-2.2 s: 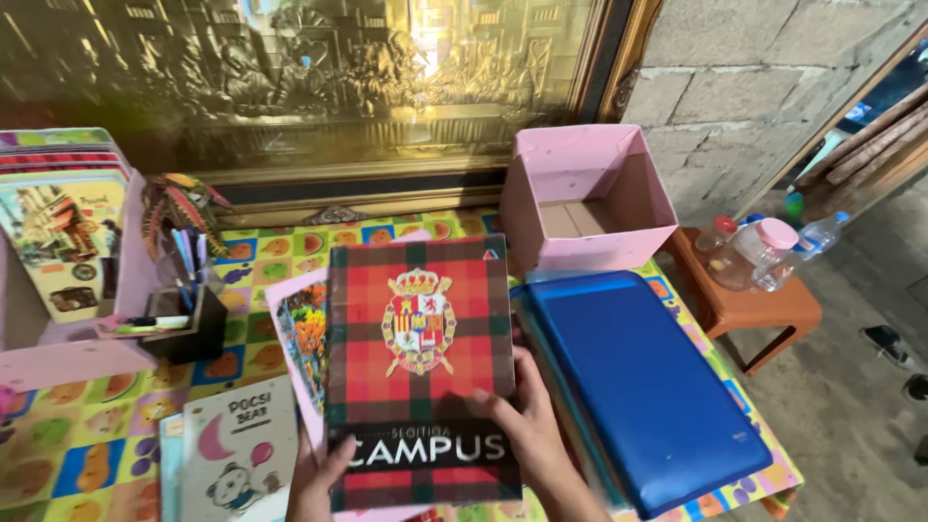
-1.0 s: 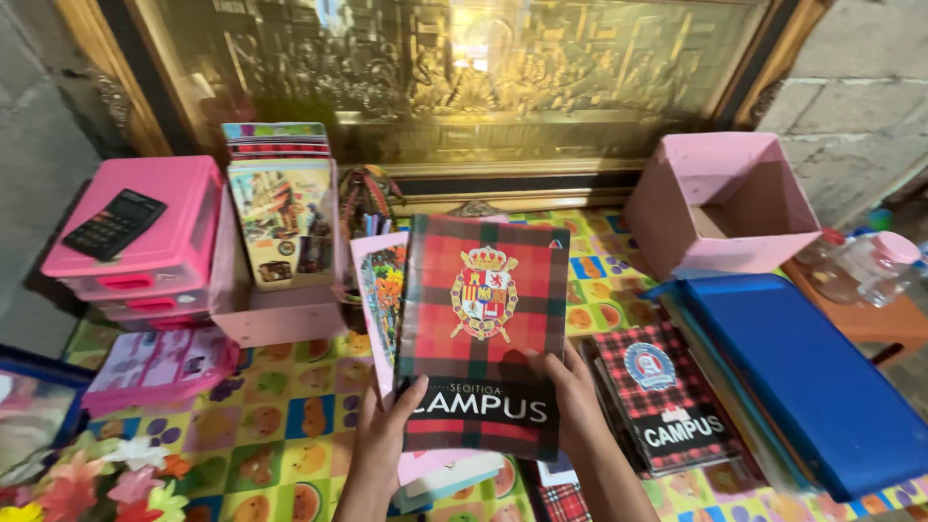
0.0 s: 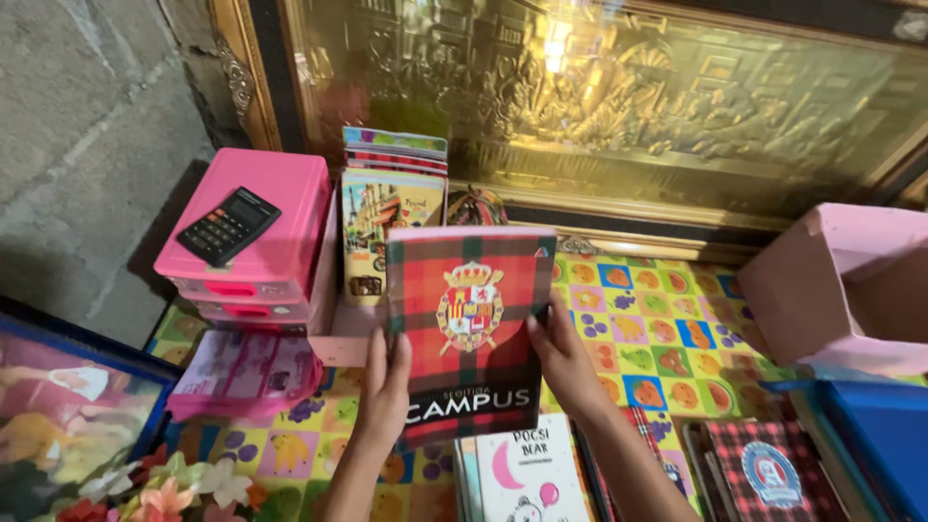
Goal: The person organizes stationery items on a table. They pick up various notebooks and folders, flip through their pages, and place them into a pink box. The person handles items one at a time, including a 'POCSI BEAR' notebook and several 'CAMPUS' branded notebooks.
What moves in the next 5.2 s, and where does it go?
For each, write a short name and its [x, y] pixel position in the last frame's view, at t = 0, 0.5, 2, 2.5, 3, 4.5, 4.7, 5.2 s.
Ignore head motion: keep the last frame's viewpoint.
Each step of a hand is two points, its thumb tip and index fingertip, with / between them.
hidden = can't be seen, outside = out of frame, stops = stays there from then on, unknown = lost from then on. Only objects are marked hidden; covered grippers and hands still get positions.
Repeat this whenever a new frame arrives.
red plaid Segitiga CAMPUS notebook stack with crown crest: [467, 334] [424, 211] [395, 260] [394, 253] stops
left hand: [406, 339]/[406, 319] [356, 213]/[344, 210] [352, 253]/[340, 242] [378, 246]/[353, 211] [387, 257]/[358, 233] outside/[535, 506] outside/[514, 500] outside
right hand: [529, 318]/[531, 286] [485, 227]/[486, 208] [443, 252]/[451, 241] [434, 252]/[433, 206] [439, 277]/[434, 257] outside/[545, 513] outside/[617, 488] outside/[744, 496]

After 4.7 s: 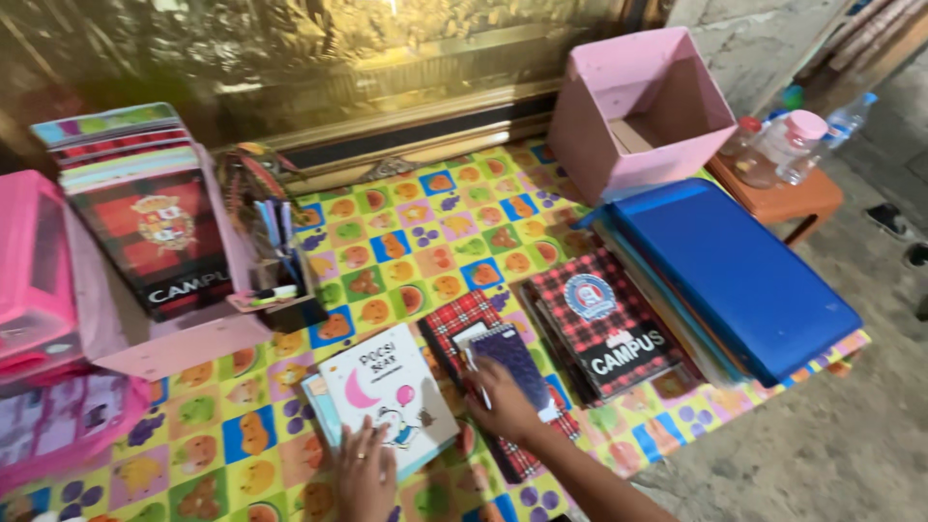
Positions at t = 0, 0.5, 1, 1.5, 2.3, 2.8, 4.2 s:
red plaid Skola CAMPUS notebook stack with Academic badge: [603, 322] [603, 322] [588, 306] [593, 299] [594, 309] [574, 311] [563, 355]
peach cartoon notebook: hidden hidden [579, 341] [564, 345] [545, 359] [364, 418] [348, 420]
left hand: [392, 452]/[384, 423] [459, 420]/[468, 404] [560, 370]/[555, 358] [552, 353]/[540, 356] [531, 361]/[504, 354] [349, 425]/[321, 421] [530, 372]/[540, 383]
right hand: [468, 403]/[465, 374] [572, 403]/[577, 337] [630, 334]/[618, 304] [642, 327]/[632, 310] [637, 334]/[629, 316] [613, 348]/[603, 330] [618, 365]/[628, 356]

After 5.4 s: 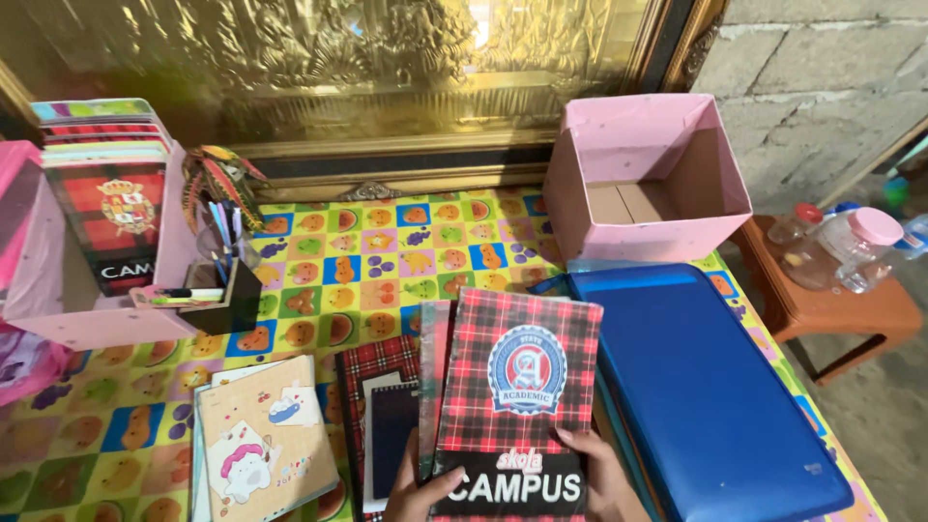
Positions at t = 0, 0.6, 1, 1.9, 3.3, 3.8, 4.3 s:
red plaid Skola CAMPUS notebook stack with Academic badge: [516, 402] [496, 377] [456, 393] [223, 383] [232, 406] [182, 404] [159, 424]
left hand: [458, 473]/[447, 416] [423, 446]/[420, 385] [425, 446]/[411, 393] [239, 460]/[242, 401] [42, 508]/[105, 361] [112, 457]/[150, 383] [126, 420]/[149, 394]
right hand: [562, 430]/[541, 421] [557, 393]/[533, 379] [507, 391]/[558, 367] [155, 461]/[117, 403] [396, 412]/[382, 393] [279, 397]/[289, 391] [206, 385]/[238, 371]

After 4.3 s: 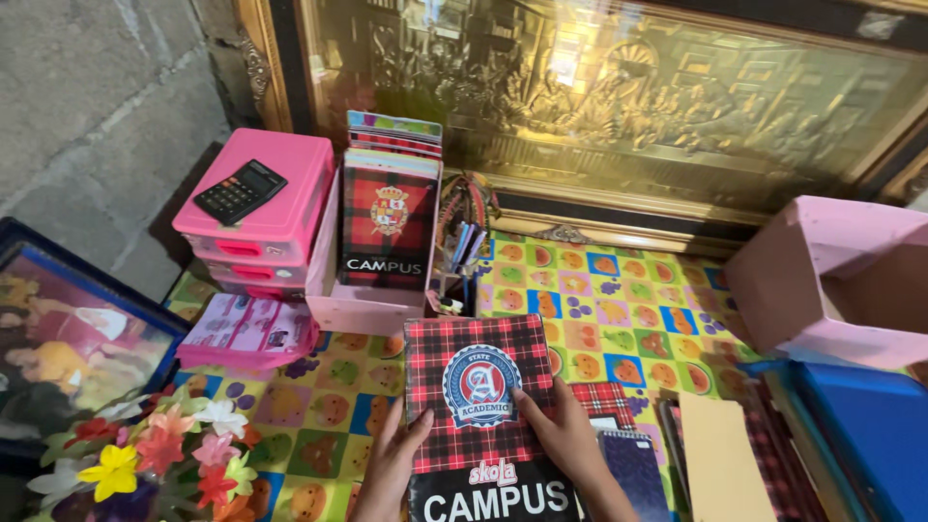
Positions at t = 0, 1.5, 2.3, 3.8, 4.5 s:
red plaid Skola CAMPUS notebook stack with Academic badge: [486, 423] [382, 202] [391, 237] stops
left hand: [428, 411]/[418, 388] [348, 216]/[327, 210] [361, 244]/[341, 229] [379, 353]/[374, 316] [497, 379]/[472, 342]
right hand: [516, 394]/[525, 384] [430, 225]/[429, 215] [429, 245]/[446, 220] [483, 344]/[477, 323] [637, 424]/[654, 392]

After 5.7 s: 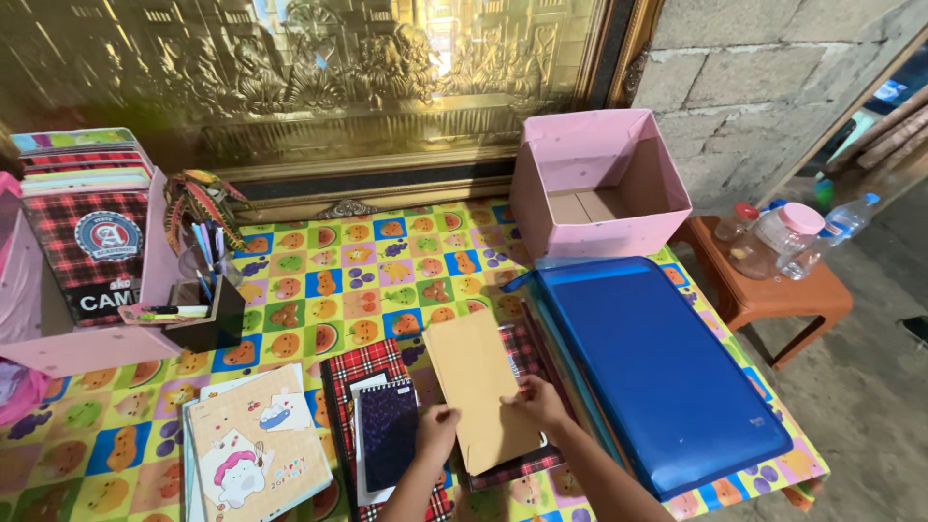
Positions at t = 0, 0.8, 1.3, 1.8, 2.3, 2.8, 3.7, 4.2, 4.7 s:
bunch of tan envelopes: [481, 389] [452, 373] [398, 396] [294, 435] [281, 436] [282, 437] [369, 432] [357, 371] [357, 371]
dark purple spiral notepad with white papers: [389, 434] [389, 434] [383, 441] [379, 448] [392, 439] [393, 432] [387, 404] [368, 418] [372, 434]
red plaid Skola CAMPUS notebook stack with University badge: [525, 380] [525, 380] [525, 380] [525, 380] [525, 380] [525, 380] [525, 380] [525, 380] [503, 402]
left hand: [462, 403]/[454, 401] [435, 392]/[426, 377] [382, 414]/[365, 395] [296, 450]/[266, 429] [283, 450]/[257, 433] [283, 449]/[261, 431] [358, 419]/[350, 420] [411, 420]/[403, 412] [472, 430]/[459, 426]
right hand: [502, 400]/[509, 387] [489, 380]/[490, 373] [430, 407]/[432, 408] [388, 444]/[433, 409] [388, 472]/[413, 452] [399, 459]/[411, 446] [395, 429]/[406, 411] [457, 396]/[458, 395] [514, 431]/[554, 401]

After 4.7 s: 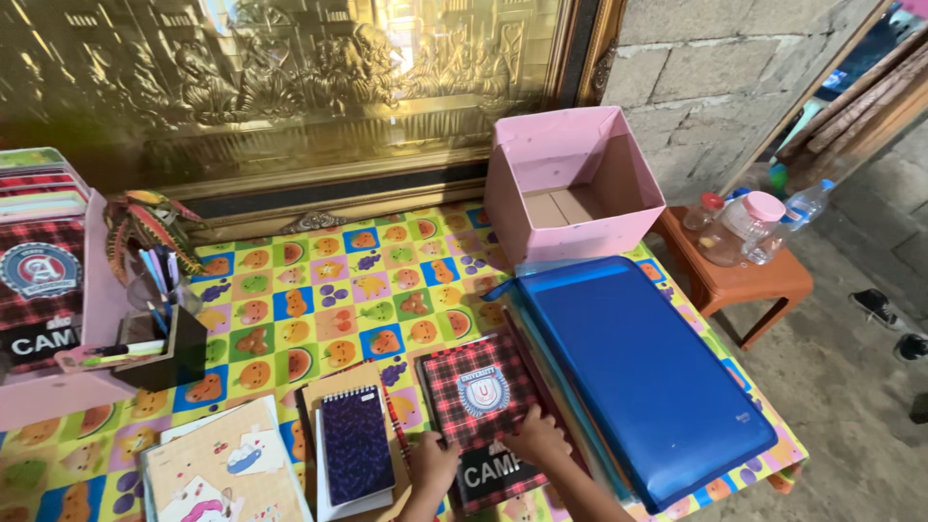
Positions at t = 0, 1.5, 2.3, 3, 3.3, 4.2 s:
red plaid Skola CAMPUS notebook stack with University badge: [487, 416] [509, 355] [469, 350] [151, 410] [106, 440] [131, 479]
left hand: [456, 442]/[442, 439] [437, 409]/[431, 381] [380, 420]/[376, 371] [159, 471]/[170, 432] [136, 492]/[162, 447] outside/[114, 462]
right hand: [499, 442]/[538, 407] [550, 382]/[565, 362] [529, 386]/[523, 358] [259, 421]/[222, 362] [76, 516]/[29, 482] [230, 396]/[254, 388]

